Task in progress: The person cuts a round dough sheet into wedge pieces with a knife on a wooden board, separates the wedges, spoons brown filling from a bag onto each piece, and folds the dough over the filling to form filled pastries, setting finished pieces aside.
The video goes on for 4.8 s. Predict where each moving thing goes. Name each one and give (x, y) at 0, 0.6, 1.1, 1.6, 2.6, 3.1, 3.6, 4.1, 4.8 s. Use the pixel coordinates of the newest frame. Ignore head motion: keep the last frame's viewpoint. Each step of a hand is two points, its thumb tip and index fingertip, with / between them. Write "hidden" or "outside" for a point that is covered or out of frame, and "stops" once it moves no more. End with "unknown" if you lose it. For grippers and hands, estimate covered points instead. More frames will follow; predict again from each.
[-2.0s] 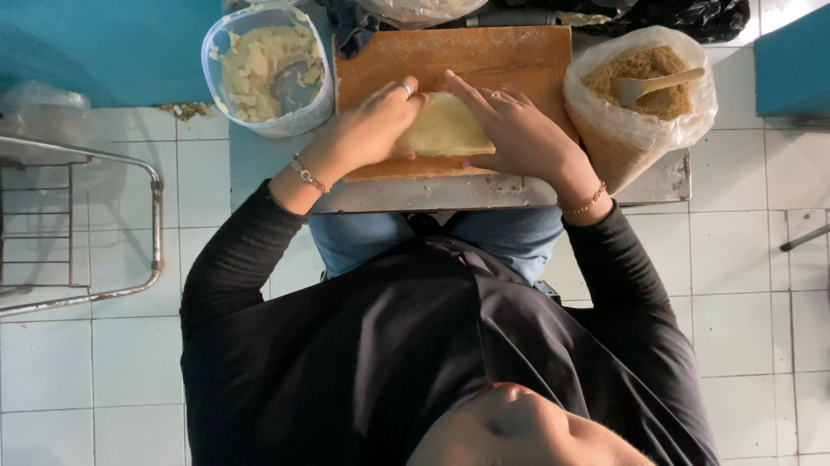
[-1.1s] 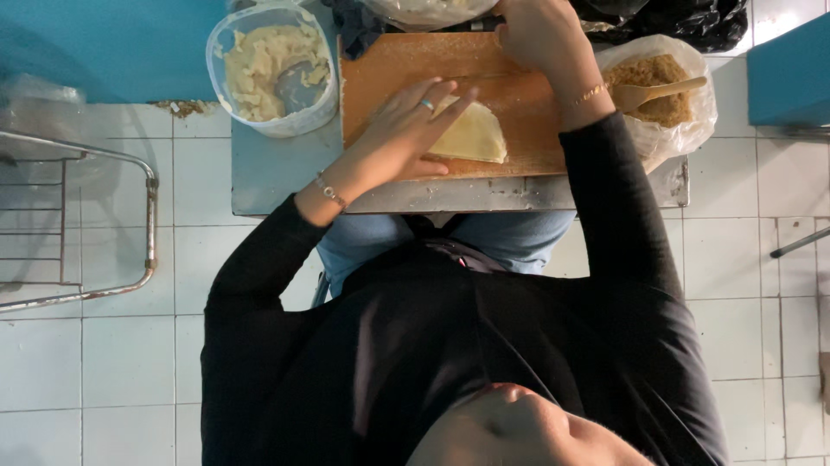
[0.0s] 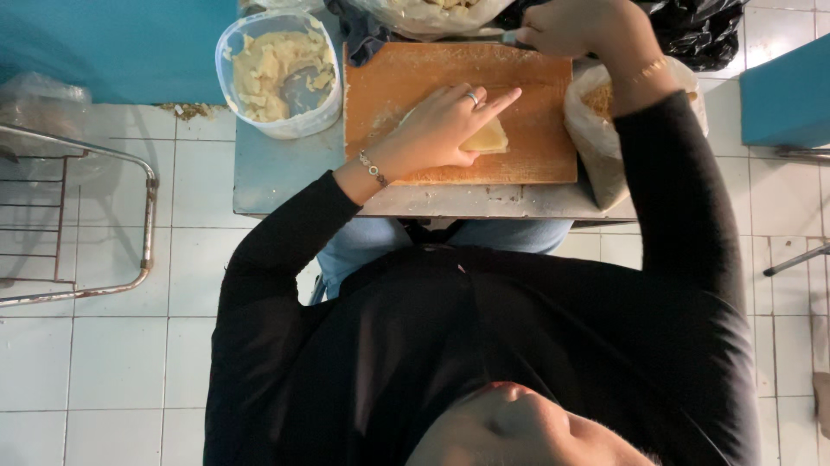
kitchen knife with dark handle: (490, 35) (522, 135) (461, 141) (459, 144) (459, 150) (460, 156) (452, 138) (460, 153) (453, 139)
left hand: (474, 156)/(516, 88) (429, 162)/(425, 111) (426, 182)/(433, 146) (427, 182)/(433, 143) (415, 130)/(435, 98) (426, 148)/(459, 129) stops
right hand: (516, 31)/(529, 31) (543, 203)/(554, 166) (483, 214)/(485, 160) (483, 219)/(484, 164) (477, 227)/(478, 174) (474, 223)/(475, 166) (461, 194)/(466, 135) (475, 215)/(479, 161) (463, 206)/(466, 150)

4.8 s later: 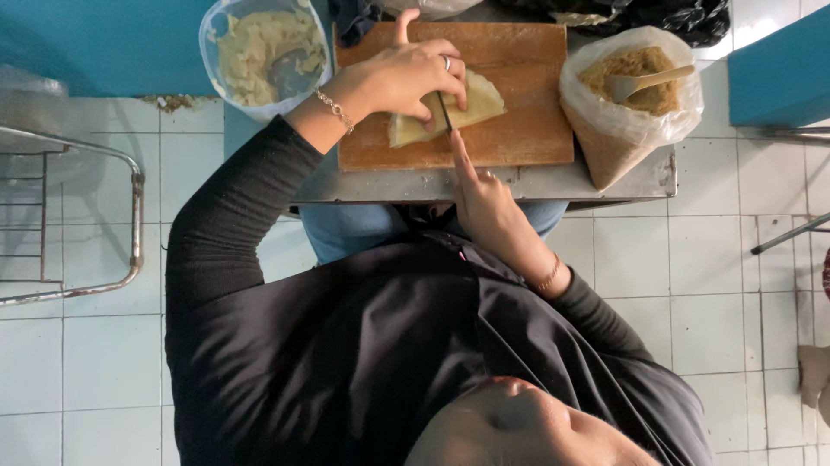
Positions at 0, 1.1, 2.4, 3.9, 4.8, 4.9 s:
kitchen knife with dark handle: (447, 122) (558, 211) (470, 16) stops
stack of pale yellow dough sheets: (445, 107) (445, 107) (440, 102) (381, 126) (379, 106) (374, 110)
left hand: (423, 133)/(456, 113) (436, 104)/(469, 63) (431, 111)/(401, 81) (368, 116)/(356, 108) (338, 123)/(356, 101) (336, 127)/(343, 102)
right hand: (459, 191)/(461, 134) (604, 280)/(590, 219) (468, 97)/(448, 56) (464, 95)/(468, 66) (403, 110)/(423, 105) (391, 114)/(414, 102)

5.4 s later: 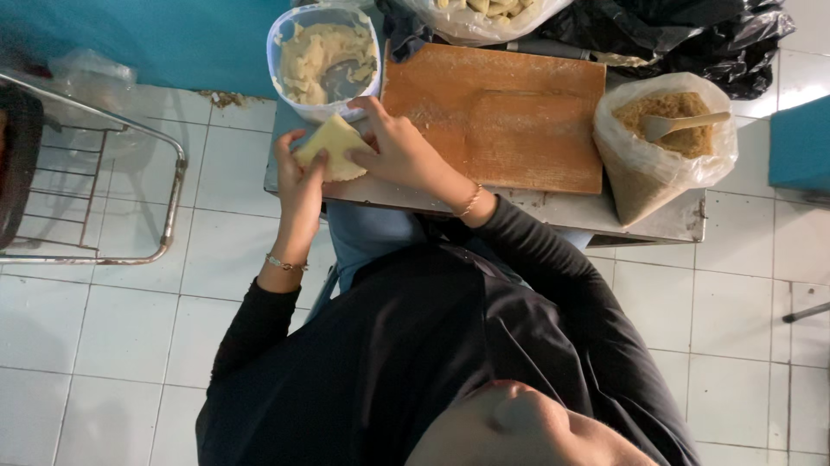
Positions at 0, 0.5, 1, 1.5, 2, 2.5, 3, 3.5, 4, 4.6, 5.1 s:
stack of pale yellow dough sheets: (332, 149) (316, 152) (320, 159) (328, 158) stops
thin dough wedge: hidden hidden hidden hidden hidden (310, 144) (382, 138) (433, 147) (422, 146) stops
thin dough wedge: hidden hidden hidden (330, 122) (356, 102) (472, 122) (537, 133) (532, 136) (528, 126) (475, 138) (452, 145)
left hand: (324, 150)/(306, 126) (322, 161)/(296, 133) (269, 137)/(261, 126) (285, 140)/(286, 136) (346, 155)/(325, 134) (323, 147)/(309, 129) (385, 136)/(398, 127) (424, 142)/(422, 139) (460, 147)/(469, 110) (457, 160)/(476, 121) (438, 140)/(452, 120)
right hand: (346, 155)/(350, 100) (329, 184)/(330, 151) (331, 163)/(328, 158) (344, 118)/(349, 111) (367, 97)/(369, 103) (486, 124)/(480, 127) (555, 136)/(551, 140) (548, 139)/(543, 142) (523, 145)/(527, 145) (477, 157)/(488, 149) (523, 134)/(519, 141)

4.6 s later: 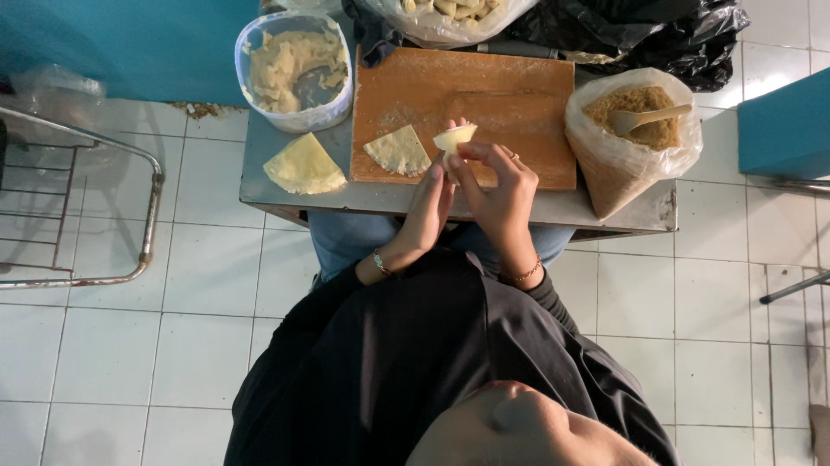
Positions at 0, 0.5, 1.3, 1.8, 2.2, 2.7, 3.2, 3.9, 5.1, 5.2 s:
thin dough wedge: hidden (481, 143) (464, 144) (462, 147) (470, 150) stops
thin dough wedge: hidden hidden hidden hidden hidden (476, 136) (515, 103) (523, 106) stops
thin dough wedge: (453, 140) (431, 148) (373, 123) (389, 128) (436, 139) (432, 153) (419, 142) (423, 121) (430, 90) (430, 90)
left hand: (436, 163)/(453, 123) (416, 144)/(430, 123) (353, 130)/(358, 100) (362, 135)/(373, 103) (407, 170)/(440, 121) (431, 156)/(422, 119) (417, 152)/(405, 114) (412, 147)/(384, 100) (474, 197)/(476, 163) (476, 201)/(476, 164)
right hand: (456, 159)/(466, 151) (500, 134)/(496, 141) (468, 158)/(460, 140) (469, 165)/(454, 141) (435, 172)/(447, 152) (499, 138)/(493, 141) (522, 117)/(525, 120) (443, 115)/(445, 109) (414, 77)/(404, 63) (386, 86)/(371, 73)

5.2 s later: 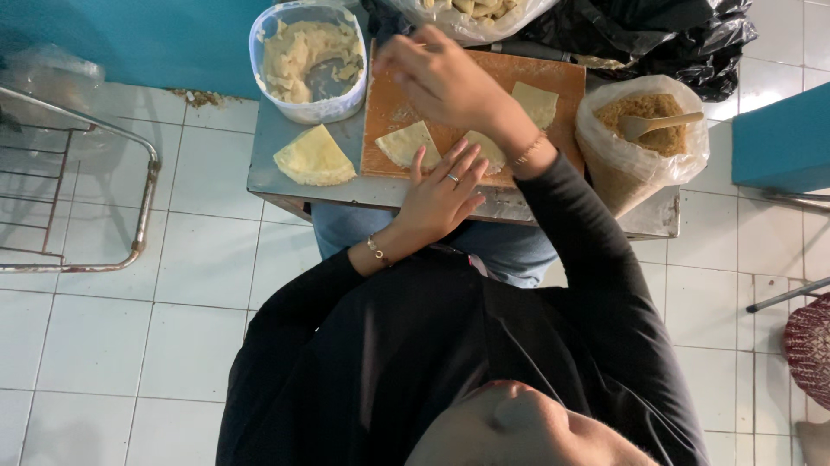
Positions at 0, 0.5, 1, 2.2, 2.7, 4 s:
right hand: (397, 81)/(383, 67) (357, 121)/(321, 96) (352, 115)/(305, 92) (530, 136)/(535, 119) (492, 170)/(490, 137) (496, 163)/(490, 131)

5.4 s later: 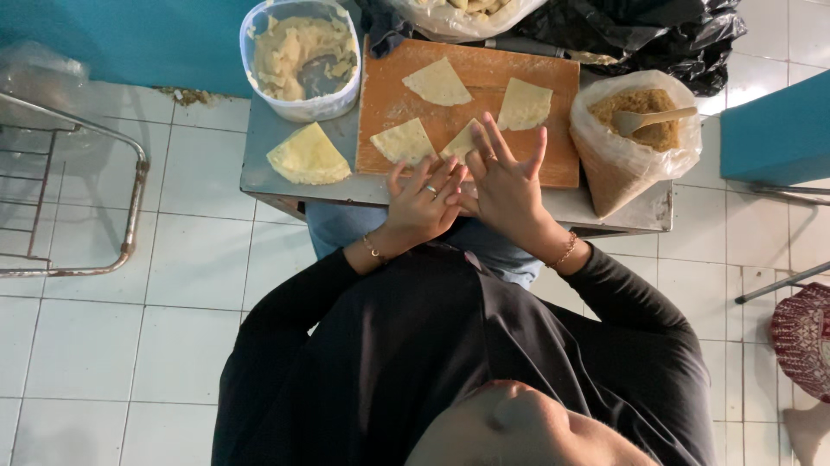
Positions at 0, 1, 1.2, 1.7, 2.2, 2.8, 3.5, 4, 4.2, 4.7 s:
left hand: (460, 196)/(462, 166) (407, 169)/(409, 148) (409, 171)/(410, 148) (409, 171)/(407, 149) (410, 171)/(409, 150) (411, 170)/(408, 148) (412, 170)/(408, 148) (345, 176)/(343, 158) (326, 164)/(324, 147) (276, 132)/(278, 98)
right hand: (448, 193)/(479, 158) (449, 170)/(445, 140) (436, 156)/(421, 117) (441, 179)/(430, 139) (429, 168)/(423, 121) (422, 166)/(418, 130) (425, 203)/(440, 173) (399, 170)/(380, 134) (393, 130)/(384, 97) (342, 119)/(310, 86)

